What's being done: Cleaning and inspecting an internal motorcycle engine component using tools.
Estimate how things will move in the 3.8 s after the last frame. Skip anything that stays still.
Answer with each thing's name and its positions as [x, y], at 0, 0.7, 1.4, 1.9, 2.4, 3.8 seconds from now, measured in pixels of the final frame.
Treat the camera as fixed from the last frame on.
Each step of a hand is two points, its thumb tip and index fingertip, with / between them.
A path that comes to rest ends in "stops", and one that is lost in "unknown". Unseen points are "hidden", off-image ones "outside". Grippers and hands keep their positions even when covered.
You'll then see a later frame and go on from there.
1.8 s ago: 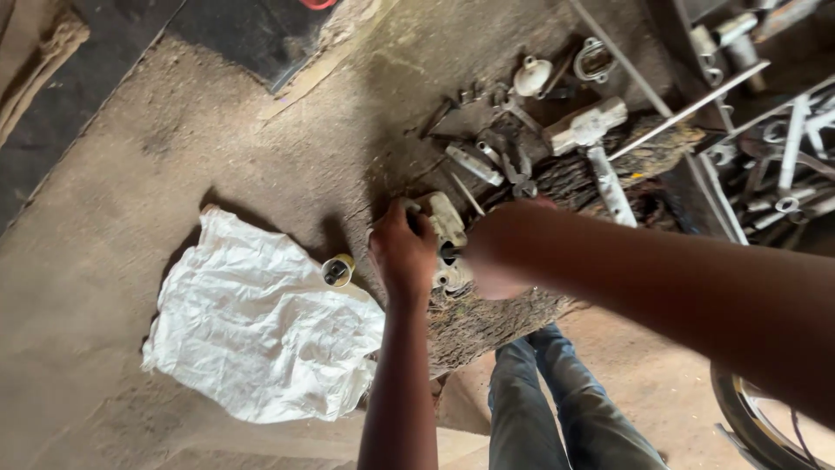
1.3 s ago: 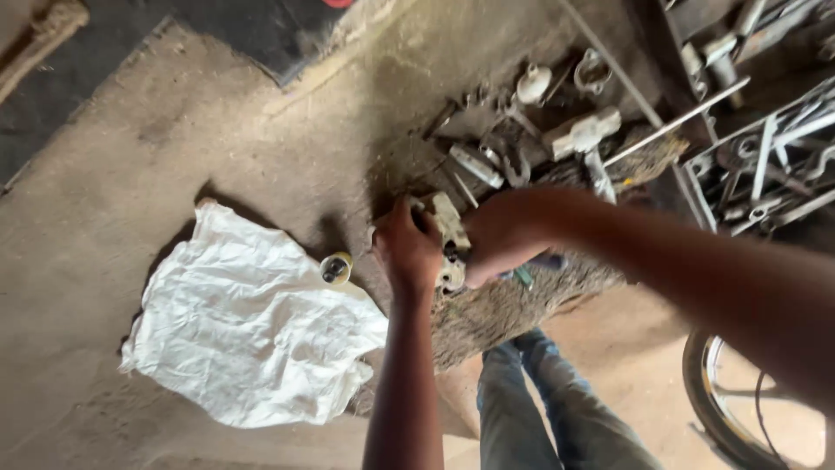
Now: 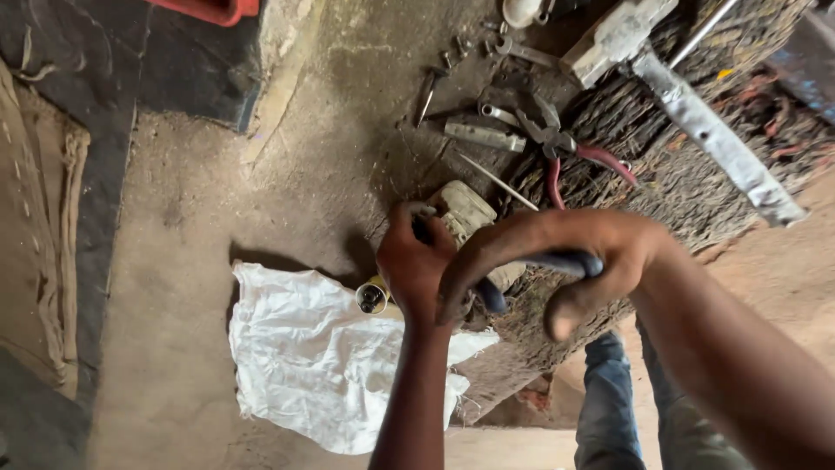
blue-handled pliers: [522, 272] [547, 277] [533, 285] [534, 301] [606, 229] [527, 247]
right hand: [554, 321]/[460, 301] [571, 315]/[491, 303] [552, 325]/[481, 281] [541, 340]/[469, 306] [616, 332]/[547, 313] [552, 265]/[519, 252]

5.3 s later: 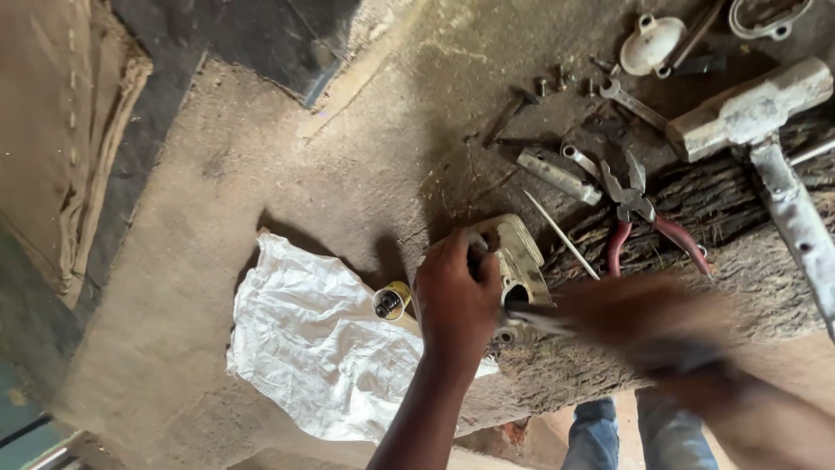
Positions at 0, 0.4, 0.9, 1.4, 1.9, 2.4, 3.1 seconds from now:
blue-handled pliers: [607, 333] [814, 363] [633, 319] [562, 343] [550, 336] [530, 354] [516, 344]
left hand: [489, 253]/[475, 250] [475, 243]/[468, 243] [476, 247]/[471, 251] [485, 252]/[472, 253] [480, 250]/[474, 249] stops
right hand: [620, 404]/[579, 389] outside [689, 355]/[751, 268] [587, 389]/[684, 286] [598, 378]/[681, 303] [576, 393]/[538, 368] [575, 408]/[515, 388]

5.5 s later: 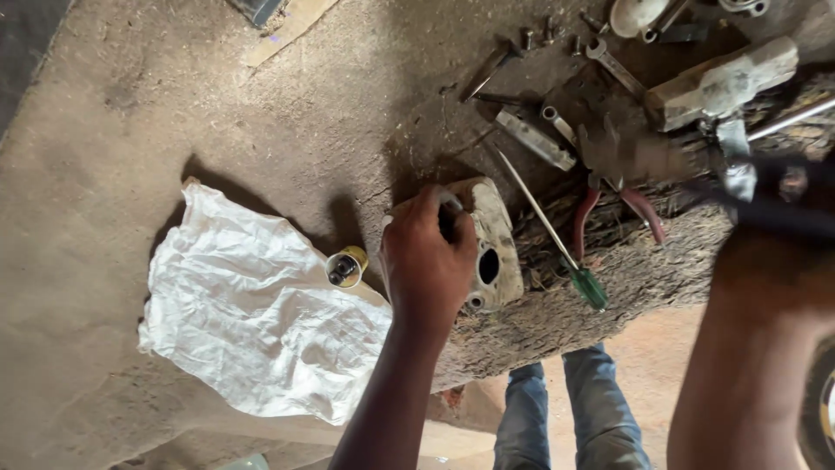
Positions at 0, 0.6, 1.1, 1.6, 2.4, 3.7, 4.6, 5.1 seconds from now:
blue-handled pliers: [737, 183] [658, 84] stops
green-handled screwdriver: [552, 231] [545, 236] [567, 327] [537, 294] [563, 312] hidden [568, 350] [582, 343]
left hand: [461, 214]/[451, 213] [456, 206]/[449, 209] [452, 206]/[443, 203] [449, 198]/[443, 190] [452, 199]/[443, 198] [446, 198]/[435, 165] [453, 191]/[435, 163] [451, 190]/[439, 174]
right hand: outside [569, 279]/[598, 251] [637, 397]/[618, 343] [640, 378]/[572, 312] [597, 379]/[570, 318] unknown

